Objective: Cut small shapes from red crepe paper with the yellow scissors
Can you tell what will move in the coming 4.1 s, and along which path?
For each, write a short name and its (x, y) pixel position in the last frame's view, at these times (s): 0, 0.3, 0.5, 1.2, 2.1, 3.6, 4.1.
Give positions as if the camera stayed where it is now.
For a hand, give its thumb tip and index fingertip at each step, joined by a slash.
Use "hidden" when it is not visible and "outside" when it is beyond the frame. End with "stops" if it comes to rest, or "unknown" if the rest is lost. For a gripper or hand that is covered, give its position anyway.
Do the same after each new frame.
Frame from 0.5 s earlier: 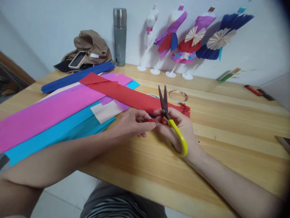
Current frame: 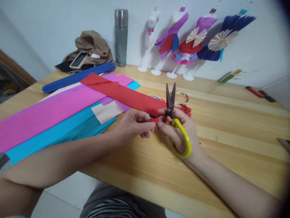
yellow-handled scissors: (174, 120) (176, 121) (171, 121) (182, 117) (178, 119) (169, 130) (169, 130)
small red paper flower cutout: (155, 122) (154, 124) (153, 125) (155, 122) (155, 122) (149, 115) (150, 115)
left hand: (158, 125)/(152, 129) (157, 126)/(151, 130) (157, 128)/(151, 131) (157, 125)/(152, 130) (157, 124)/(152, 128) (152, 117)/(151, 124) (152, 117)/(150, 123)
right hand: (152, 122)/(159, 113) (153, 122)/(160, 111) (150, 122)/(158, 114) (162, 116)/(166, 108) (160, 118)/(161, 111) (157, 136)/(147, 131) (157, 136)/(150, 134)

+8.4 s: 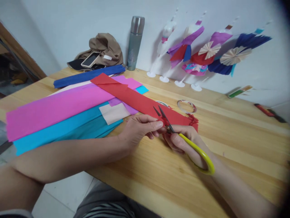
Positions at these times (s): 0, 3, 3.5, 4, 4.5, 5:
yellow-handled scissors: (177, 134) (190, 129) (191, 129) (191, 129) (192, 132) (190, 142)
small red paper flower cutout: (162, 121) (166, 132) (163, 134) (165, 129) (164, 127) (164, 128)
left hand: (169, 123)/(163, 129) (173, 137)/(166, 138) (166, 137)/(161, 139) (171, 134)/(165, 137) (164, 131)/(158, 133) (164, 131)/(158, 136)
right hand: (169, 135)/(156, 136) (166, 126)/(172, 121) unknown

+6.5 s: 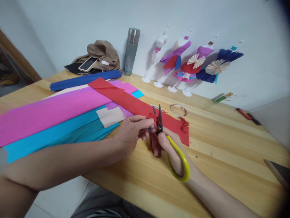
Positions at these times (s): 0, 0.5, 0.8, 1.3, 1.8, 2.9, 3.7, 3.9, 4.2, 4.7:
right hand: (157, 132)/(149, 139) (155, 133)/(145, 137) (154, 134)/(146, 137) (154, 133)/(146, 137) (154, 132)/(146, 137) (154, 133)/(152, 137) (150, 134)/(149, 138) stops

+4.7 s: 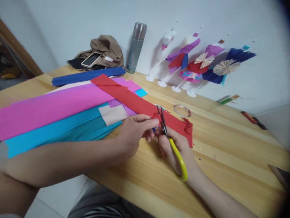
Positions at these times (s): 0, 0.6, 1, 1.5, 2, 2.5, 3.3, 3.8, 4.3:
yellow-handled scissors: (169, 137) (191, 136) (186, 133) (190, 132) (187, 133) (186, 133) (190, 132) (186, 133) (182, 134)
small red paper flower cutout: (157, 118) (163, 126) (163, 132) (167, 130) (164, 132) (165, 131) (165, 133) (163, 133) (163, 134)
left hand: (159, 120)/(157, 129) (164, 128)/(160, 137) (166, 136)/(159, 142) (170, 132)/(168, 132) (163, 119)/(162, 130) (165, 132)/(160, 140) (163, 124)/(160, 135) (166, 134)/(163, 143) (164, 137)/(160, 143)
right hand: (156, 133)/(150, 138) (166, 130)/(170, 123) (162, 132)/(168, 124) (167, 128)/(173, 122) (165, 130)/(169, 123) (164, 132)/(167, 124) (167, 128)/(172, 122) (164, 130)/(168, 123) (161, 133)/(165, 126)

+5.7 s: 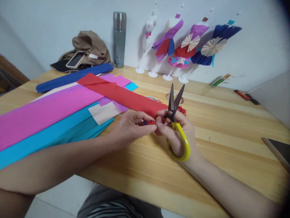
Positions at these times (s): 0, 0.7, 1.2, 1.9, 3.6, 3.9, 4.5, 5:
yellow-handled scissors: (174, 123) (170, 124) (173, 123) (170, 124) hidden (172, 120) (176, 119) (188, 117)
small red paper flower cutout: (153, 123) (153, 122) (152, 126) (152, 127) (152, 124) (152, 120) stops
left hand: (157, 127)/(156, 127) (154, 124)/(151, 128) (154, 124)/(151, 130) (152, 127)/(150, 130) (154, 124)/(148, 129) (154, 120)/(149, 127) (151, 116)/(148, 122) (152, 119)/(147, 124)
right hand: (152, 120)/(157, 115) (149, 126)/(155, 116) (152, 123)/(156, 114) (149, 123)/(155, 116) unknown

